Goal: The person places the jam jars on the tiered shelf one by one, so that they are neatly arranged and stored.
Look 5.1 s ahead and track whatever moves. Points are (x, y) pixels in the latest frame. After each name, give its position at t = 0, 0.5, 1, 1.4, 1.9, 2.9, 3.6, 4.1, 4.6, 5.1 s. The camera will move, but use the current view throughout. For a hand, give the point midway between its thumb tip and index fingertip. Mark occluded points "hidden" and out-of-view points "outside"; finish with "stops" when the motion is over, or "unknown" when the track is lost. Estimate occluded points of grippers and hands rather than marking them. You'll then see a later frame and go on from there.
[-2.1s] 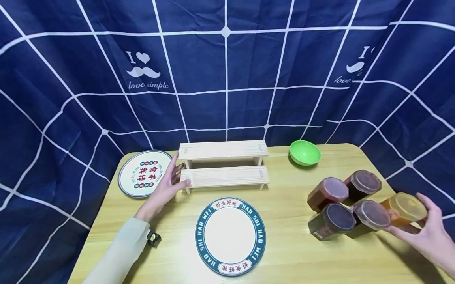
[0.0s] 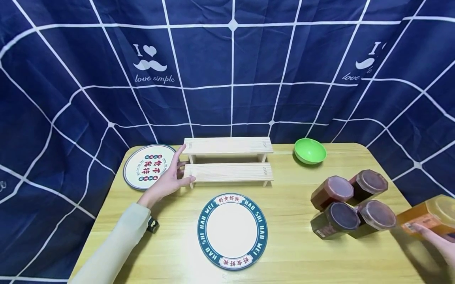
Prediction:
orange jam jar with yellow lid: hidden hidden (427, 182) (397, 166) (342, 143) (269, 126) (230, 130) (219, 132) stops

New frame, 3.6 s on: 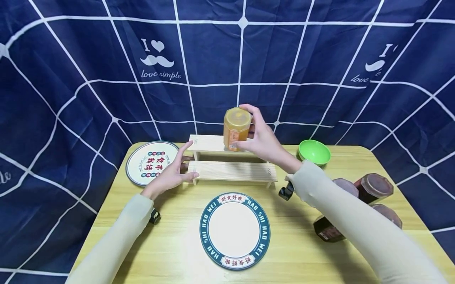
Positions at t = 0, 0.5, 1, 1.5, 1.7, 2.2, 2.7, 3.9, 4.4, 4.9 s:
orange jam jar with yellow lid: (237, 129) (225, 130) (222, 131) stops
right hand: (243, 125) (230, 126) (227, 125) (227, 125) (229, 125) (243, 124) (262, 127) (375, 160) (422, 189) (424, 218)

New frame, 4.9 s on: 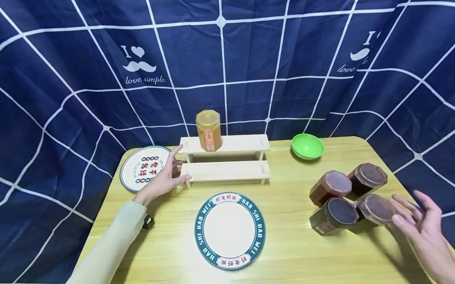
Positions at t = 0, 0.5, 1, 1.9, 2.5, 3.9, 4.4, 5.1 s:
dark brown jam jar: (372, 212) (372, 212) (373, 214) (380, 215) (402, 210) (380, 146) (339, 130) (286, 124)
right hand: (416, 206) (394, 215) (384, 214) (390, 217) (415, 211) (396, 142) (351, 123) (294, 117)

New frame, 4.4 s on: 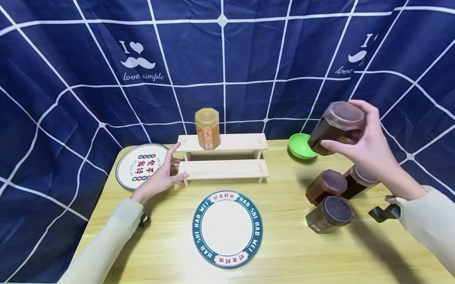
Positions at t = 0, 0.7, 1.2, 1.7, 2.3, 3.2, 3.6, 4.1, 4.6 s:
dark brown jam jar: (336, 129) (285, 122) (260, 126) (247, 128) (241, 128) stops
right hand: (347, 123) (292, 116) (267, 119) (252, 121) (247, 123) (245, 124) (245, 124) (252, 121) (269, 117)

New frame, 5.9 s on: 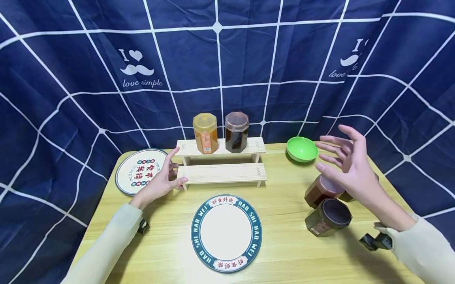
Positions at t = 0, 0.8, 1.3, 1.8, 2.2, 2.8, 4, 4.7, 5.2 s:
dark purple jam jar: (328, 218) (328, 218) (328, 218) (328, 218) (327, 218) (327, 217) (321, 214) (308, 199) (290, 186)
right hand: (338, 146) (362, 186) (356, 202) (342, 211) (336, 213) (337, 216) (333, 211) (318, 197) (299, 182)

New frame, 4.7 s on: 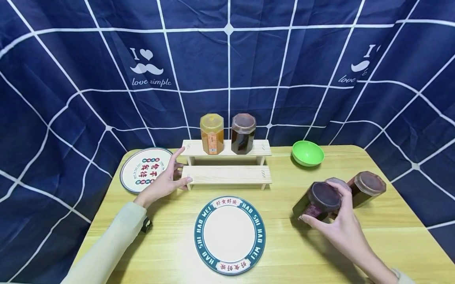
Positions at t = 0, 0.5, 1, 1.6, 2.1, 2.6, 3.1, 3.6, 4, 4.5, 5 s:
dark purple jam jar: (316, 203) (298, 189) (276, 180) (253, 171) (235, 167) (223, 163) (213, 163) (210, 164) (207, 164) stops
right hand: (324, 202) (305, 186) (282, 176) (258, 167) (240, 164) (227, 160) (218, 161) (214, 162) (211, 162) (210, 162) (217, 162)

